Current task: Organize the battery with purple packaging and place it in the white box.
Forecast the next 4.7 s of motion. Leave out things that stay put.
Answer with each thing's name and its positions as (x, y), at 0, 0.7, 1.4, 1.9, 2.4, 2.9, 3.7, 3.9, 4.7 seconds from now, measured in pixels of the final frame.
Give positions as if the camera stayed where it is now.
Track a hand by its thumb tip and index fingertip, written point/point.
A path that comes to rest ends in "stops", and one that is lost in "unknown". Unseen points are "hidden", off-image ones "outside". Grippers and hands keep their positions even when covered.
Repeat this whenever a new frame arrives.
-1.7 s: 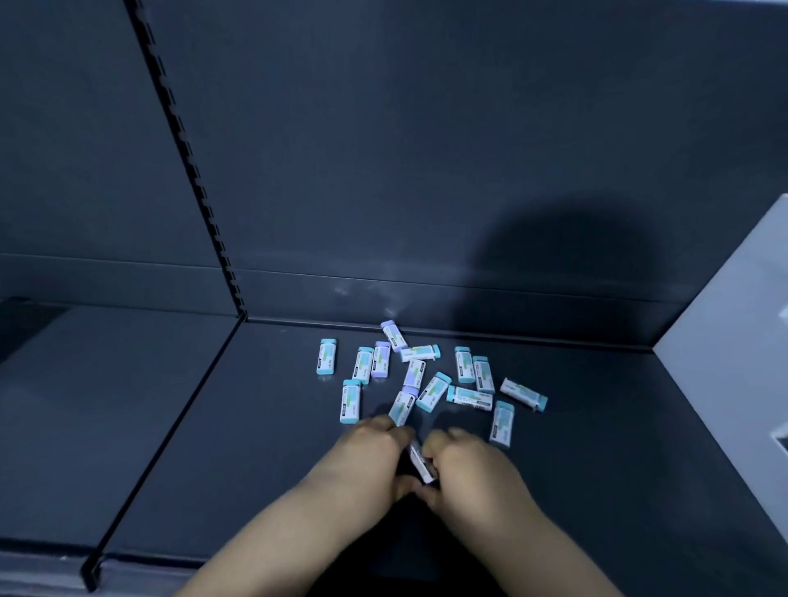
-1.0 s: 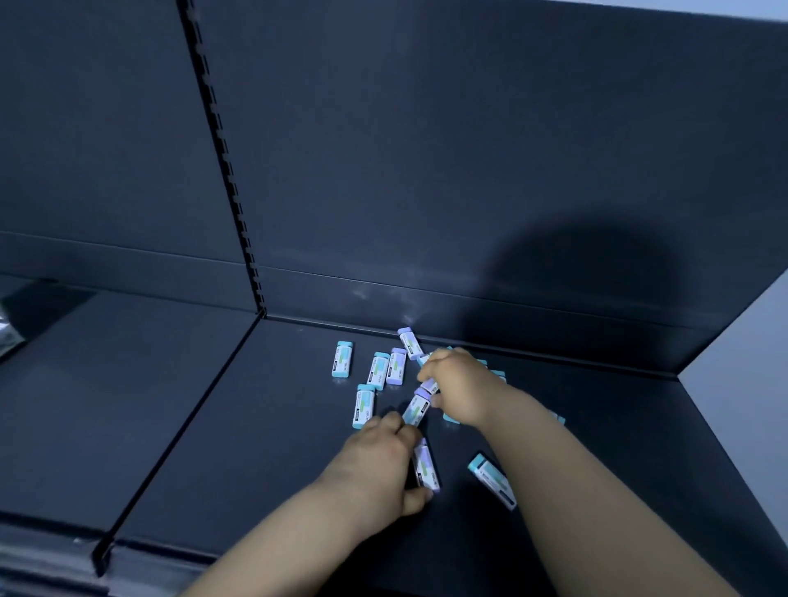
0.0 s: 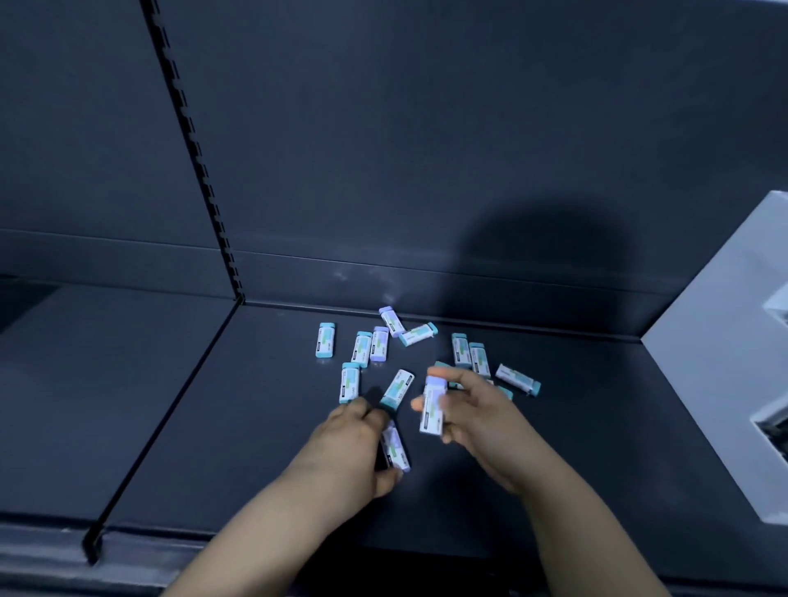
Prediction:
purple-packaged battery: (395, 447) (387, 445) (298, 444) (39, 435) outside outside outside outside outside
purple-packaged battery: (433, 405) (416, 439) (310, 446) (10, 441) outside outside outside stops
left hand: (407, 460)/(399, 400) (402, 469)/(394, 395) (309, 464)/(316, 386) outside/(41, 416) outside outside outside outside outside
right hand: (437, 396)/(423, 375) (420, 469)/(401, 402) (300, 481)/(305, 414) outside/(35, 395) outside outside outside outside outside

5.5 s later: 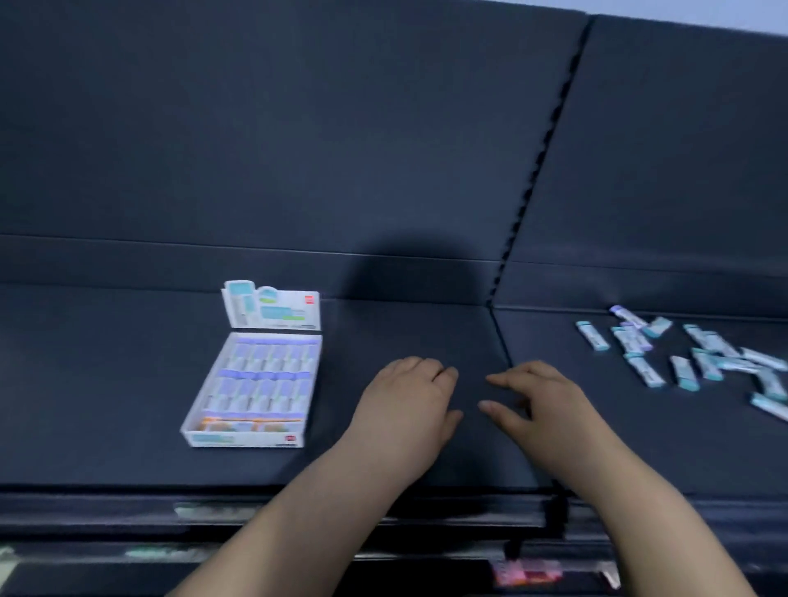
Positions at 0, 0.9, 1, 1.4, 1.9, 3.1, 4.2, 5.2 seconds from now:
purple-packaged battery: (637, 337) (637, 337) (637, 337) (637, 337) (637, 337) (673, 361) (693, 414) (471, 439)
purple-packaged battery: (629, 316) (629, 316) (629, 316) (629, 316) (629, 316) (747, 379) (719, 410) (508, 436)
left hand: (470, 407)/(462, 358) (634, 368)/(618, 324) (643, 372)/(627, 330) (714, 373)/(691, 344) (666, 357)/(660, 326) (670, 348)/(665, 343) (703, 420)/(685, 409) (458, 466)/(475, 427)
right hand: (477, 400)/(480, 367) (654, 383)/(650, 361) (665, 382)/(659, 363) (745, 366)/(726, 348) (700, 330)/(684, 321) (755, 384)/(744, 382) (721, 408)/(702, 393) (517, 456)/(506, 429)

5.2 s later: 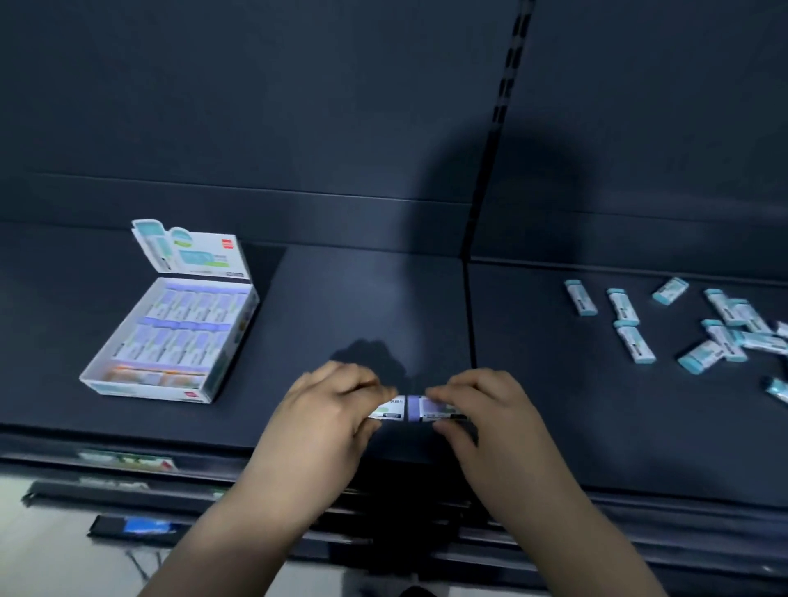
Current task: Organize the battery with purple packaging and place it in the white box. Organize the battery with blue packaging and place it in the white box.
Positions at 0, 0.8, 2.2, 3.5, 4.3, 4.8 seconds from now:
purple-packaged battery: (387, 409) (163, 350) (153, 376) (127, 373) stops
purple-packaged battery: (431, 409) (240, 351) (176, 378) stops
left hand: (369, 436)/(391, 397) (148, 363)/(173, 341) (122, 350)/(160, 347) (283, 371)/(278, 349) (593, 363)/(587, 313) (612, 343)/(609, 294)
right hand: (437, 431)/(426, 402) (236, 370)/(219, 341) (166, 367)/(166, 366) (302, 344)/(326, 314) (615, 380)/(607, 346) (619, 361)/(611, 332)

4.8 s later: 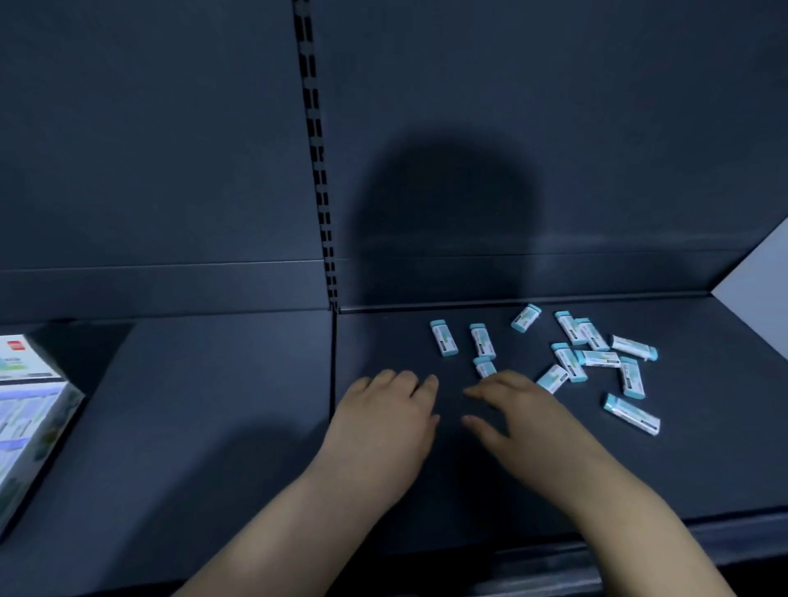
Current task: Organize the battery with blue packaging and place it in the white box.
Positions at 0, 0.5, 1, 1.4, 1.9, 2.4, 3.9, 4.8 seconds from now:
blue-packaged battery: (443, 337) (443, 337) (445, 339) (460, 347) (484, 418) (483, 436) (154, 485) outside
blue-packaged battery: (483, 341) (483, 341) (481, 340) (505, 331) (535, 425) (511, 428) (201, 493) outside
left hand: (442, 398)/(441, 346) (492, 378)/(474, 353) (460, 346)/(446, 301) (487, 362)/(462, 306) (522, 432)/(496, 362) (511, 454)/(487, 385) (136, 553)/(151, 446) outside
right hand: (458, 412)/(455, 379) (524, 365)/(508, 338) (483, 362)/(467, 310) (507, 355)/(486, 306) (538, 448)/(503, 391) (515, 450)/(497, 401) (175, 555)/(171, 456) outside

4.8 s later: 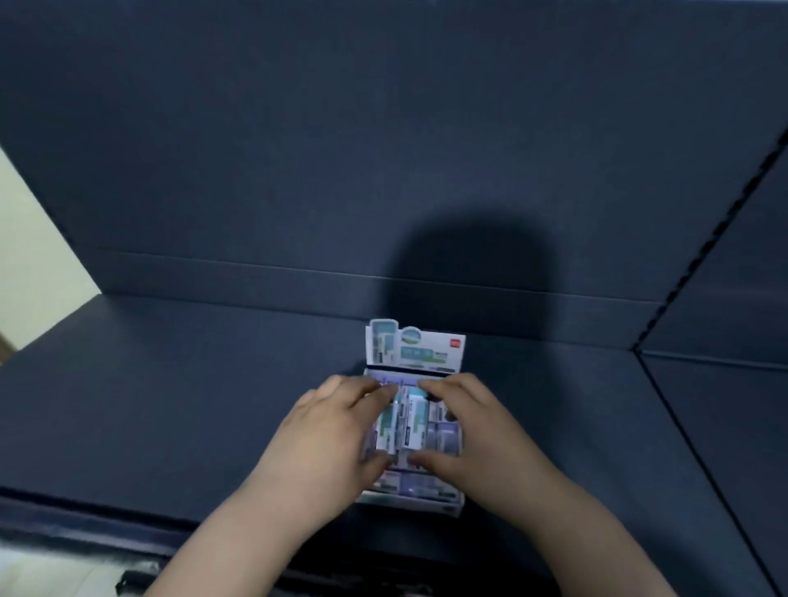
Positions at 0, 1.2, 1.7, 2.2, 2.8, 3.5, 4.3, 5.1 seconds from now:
blue-packaged battery: (388, 422) (372, 400) stops
blue-packaged battery: (416, 418) (391, 400) stops
left hand: (388, 481)/(391, 402) (601, 458)/(593, 392) outside outside outside outside outside outside
right hand: (400, 449)/(410, 369) (606, 482)/(615, 406) outside outside outside outside outside outside

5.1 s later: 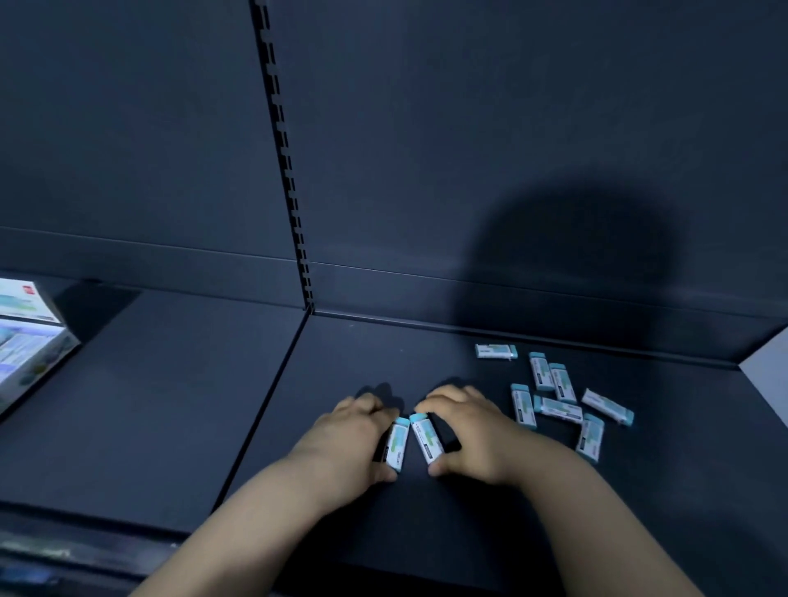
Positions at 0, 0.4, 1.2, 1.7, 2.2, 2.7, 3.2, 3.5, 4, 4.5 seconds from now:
blue-packaged battery: (396, 444) (382, 443) (129, 410) outside outside outside stops
blue-packaged battery: (427, 438) (402, 439) (149, 410) (21, 394) (6, 345) (14, 351) stops
left hand: (402, 463)/(407, 392) (394, 463)/(384, 412) (80, 447)/(135, 376) outside outside outside (58, 435)/(90, 394) (178, 416)/(203, 362) (231, 424)/(250, 353) (282, 448)/(304, 381)
right hand: (421, 466)/(409, 398) (390, 468)/(387, 404) (105, 432)/(139, 358) outside/(7, 348) outside/(8, 296) outside/(9, 318) (74, 394)/(107, 344) (164, 435)/(195, 372) (222, 439)/(252, 374) (300, 460)/(330, 401)

